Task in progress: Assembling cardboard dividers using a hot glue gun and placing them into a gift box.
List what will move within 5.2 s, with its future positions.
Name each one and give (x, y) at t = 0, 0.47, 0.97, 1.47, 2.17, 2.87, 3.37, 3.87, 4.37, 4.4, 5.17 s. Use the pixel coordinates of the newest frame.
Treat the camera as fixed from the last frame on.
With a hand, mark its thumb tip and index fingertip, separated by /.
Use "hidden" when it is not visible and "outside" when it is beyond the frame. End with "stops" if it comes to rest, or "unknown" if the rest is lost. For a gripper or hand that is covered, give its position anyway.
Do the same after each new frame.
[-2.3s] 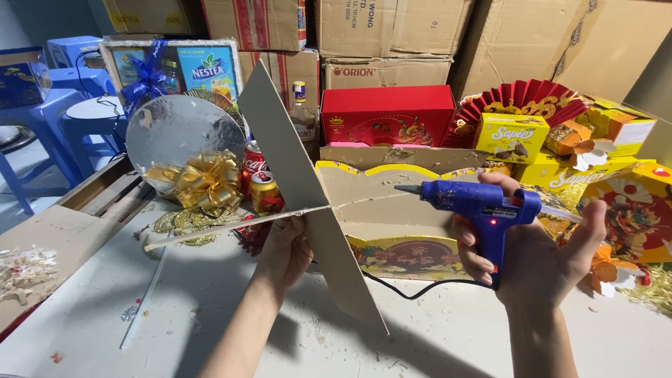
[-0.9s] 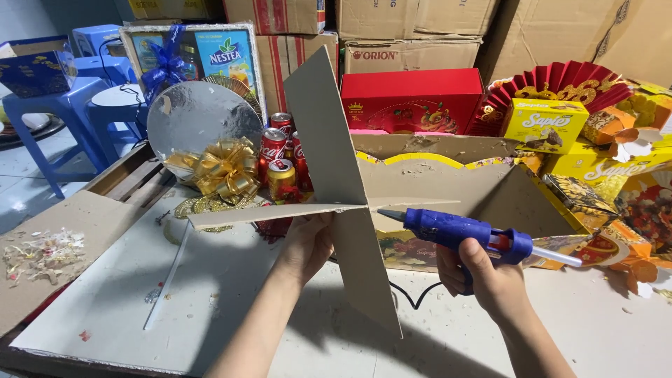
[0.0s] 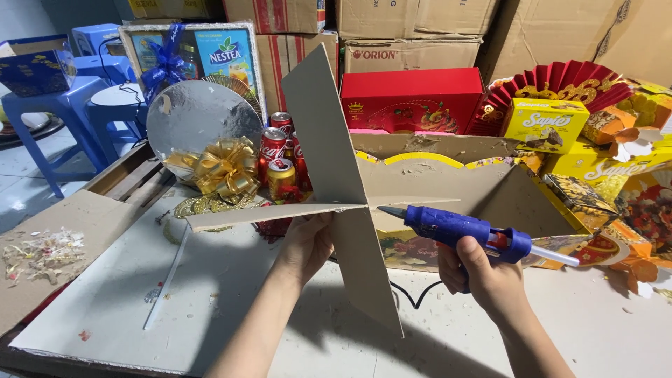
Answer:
cross-shaped cardboard divider: (344, 207) (344, 206) (346, 204) (278, 172) (227, 242) (283, 288) (277, 286) stops
blue hot glue gun: (467, 234) (466, 234) (466, 232) (536, 202) (530, 209) (483, 212) (475, 209) (416, 238) (370, 219) (369, 219) (376, 220)
left hand: (329, 212)/(334, 188) (328, 211)/(333, 189) (331, 211)/(332, 192) (278, 185)/(286, 190) (205, 255)/(205, 260) (251, 283)/(251, 258) (232, 261)/(244, 251) (428, 254)/(410, 209) (383, 228)/(375, 216) (383, 228)/(376, 216) (394, 230)/(387, 220)
right hand: (462, 239)/(458, 271) (460, 240)/(460, 271) (455, 237)/(463, 271) (594, 198)/(504, 228) (580, 190)/(510, 243) (518, 198)/(463, 239) (502, 212)/(451, 229) (463, 261)/(412, 224) (435, 234)/(444, 228) (435, 234)/(443, 229) (444, 234)/(433, 253)

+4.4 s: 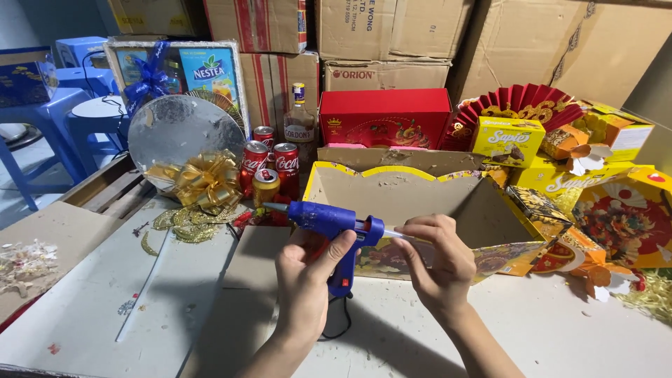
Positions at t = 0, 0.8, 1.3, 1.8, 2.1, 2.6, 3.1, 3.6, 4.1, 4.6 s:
blue hot glue gun: (336, 226) (342, 226) (344, 226) (340, 216) (344, 222) (346, 221) (337, 219) (343, 227) (353, 229) (346, 225)
left hand: (348, 234)/(343, 224) (357, 236)/(353, 227) (360, 236)/(355, 230) (353, 226)/(350, 216) (357, 232)/(356, 223) (357, 231)/(357, 229) (348, 227)/(344, 225) (357, 239)/(353, 235) (372, 243)/(363, 235) (358, 234)/(355, 231)
right hand: (395, 239)/(403, 235) (403, 239)/(396, 257) (406, 230)/(404, 267) (394, 239)/(393, 237) (398, 246)/(403, 237) (393, 245)/(401, 240) (393, 245)/(390, 234) (393, 245)/(387, 257) (399, 239)/(405, 275) (394, 238)/(391, 268)

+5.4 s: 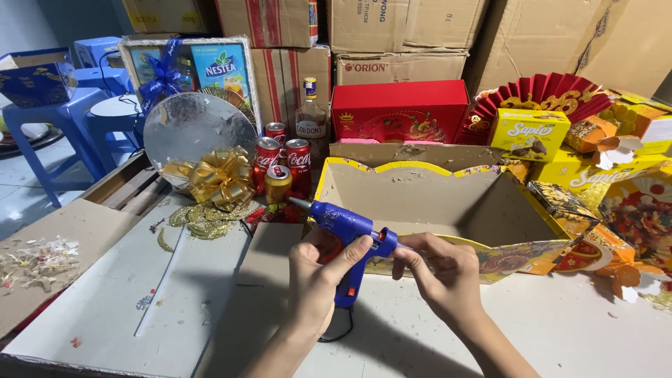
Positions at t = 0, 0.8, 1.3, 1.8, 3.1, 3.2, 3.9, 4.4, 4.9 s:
cross-shaped cardboard divider: (262, 288) (262, 288) (254, 307) (237, 297) (397, 213) (397, 214) (338, 177) (347, 185) (355, 189)
blue hot glue gun: (351, 230) (413, 217) (405, 226) (406, 225) (476, 227) (481, 222) (488, 214) (456, 234) (460, 239)
left hand: (365, 240)/(362, 233) (275, 260)/(265, 245) (274, 301)/(235, 280) (238, 282)/(225, 256) (323, 200)/(381, 185) (347, 227)/(381, 195) (324, 182)/(326, 197) (333, 190)/(324, 206) (335, 193)/(347, 182)
right hand: (397, 248)/(393, 255) (427, 221)/(388, 214) (422, 229)/(379, 225) (427, 227)/(380, 225) (437, 236)/(414, 216) (442, 236)/(417, 214) (446, 223)/(438, 214) (424, 252)/(427, 255) (427, 252)/(443, 273)

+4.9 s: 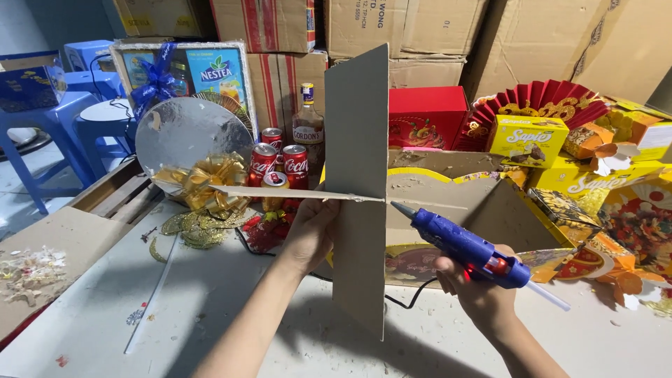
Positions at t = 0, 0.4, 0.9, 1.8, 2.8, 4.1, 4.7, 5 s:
cross-shaped cardboard divider: (359, 197) (356, 198) (357, 197) (340, 176) (353, 195) (358, 195) (367, 202) (372, 205)
blue hot glue gun: (467, 249) (466, 248) (466, 248) (475, 212) (508, 213) (507, 211) (517, 213) (512, 213)
left hand: (336, 200)/(349, 189) (335, 199)/(347, 186) (335, 199)/(347, 184) (317, 188)/(323, 178) (331, 200)/(334, 178) (335, 200)/(340, 178) (342, 203)/(345, 186) (344, 204)/(346, 187)
right hand: (434, 262)/(449, 284) (435, 264)/(462, 279) (433, 263)/(452, 287) (568, 212)/(438, 214) (648, 212)/(498, 187) (655, 216)/(479, 219) (505, 219)/(485, 218) (534, 215)/(471, 228)

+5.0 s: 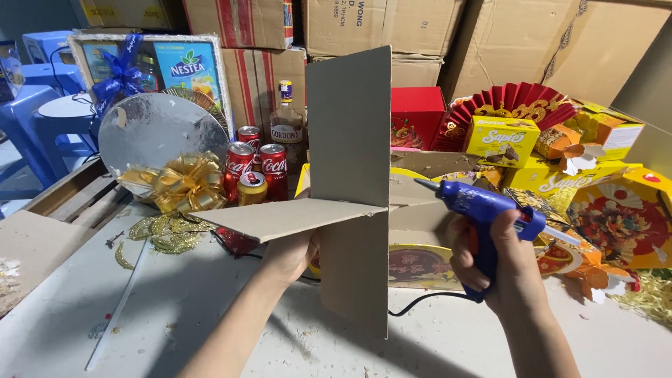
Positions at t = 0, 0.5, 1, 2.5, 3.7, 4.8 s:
blue hot glue gun: (488, 214) (487, 218) (505, 219) (498, 229) (493, 225) (474, 230)
right hand: (510, 216)/(450, 229) (524, 220)/(476, 263) (567, 223)/(493, 261) (527, 241)/(475, 267) (528, 240)/(466, 265) (514, 229)/(443, 256)

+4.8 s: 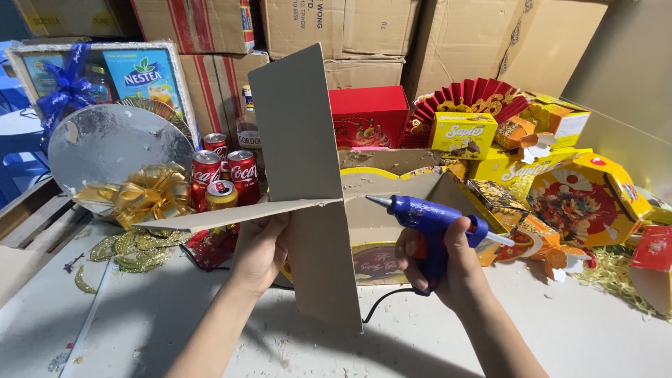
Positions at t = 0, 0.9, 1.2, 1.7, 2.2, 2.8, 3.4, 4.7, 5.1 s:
cross-shaped cardboard divider: (309, 202) (307, 200) (309, 201) (312, 220) (309, 219) (313, 220) (310, 215) (262, 201) (196, 237)
blue hot glue gun: (435, 223) (432, 210) (430, 219) (429, 270) (428, 271) (424, 273) (431, 264) (424, 200) (447, 195)
left hand: (284, 206)/(288, 185) (282, 203)/(287, 182) (286, 207)/(294, 191) (281, 212)/(286, 195) (272, 224)/(276, 208) (247, 265)/(250, 247) (246, 250)/(246, 231) (248, 204)/(242, 196) (204, 232)/(240, 223)
right hand: (470, 219)/(409, 250) (463, 205)/(397, 221) (453, 230)/(392, 228) (420, 289)/(410, 288) (421, 298)/(413, 291) (417, 302)/(411, 296) (424, 290)/(408, 286) (424, 210)/(392, 202) (466, 193)/(410, 187)

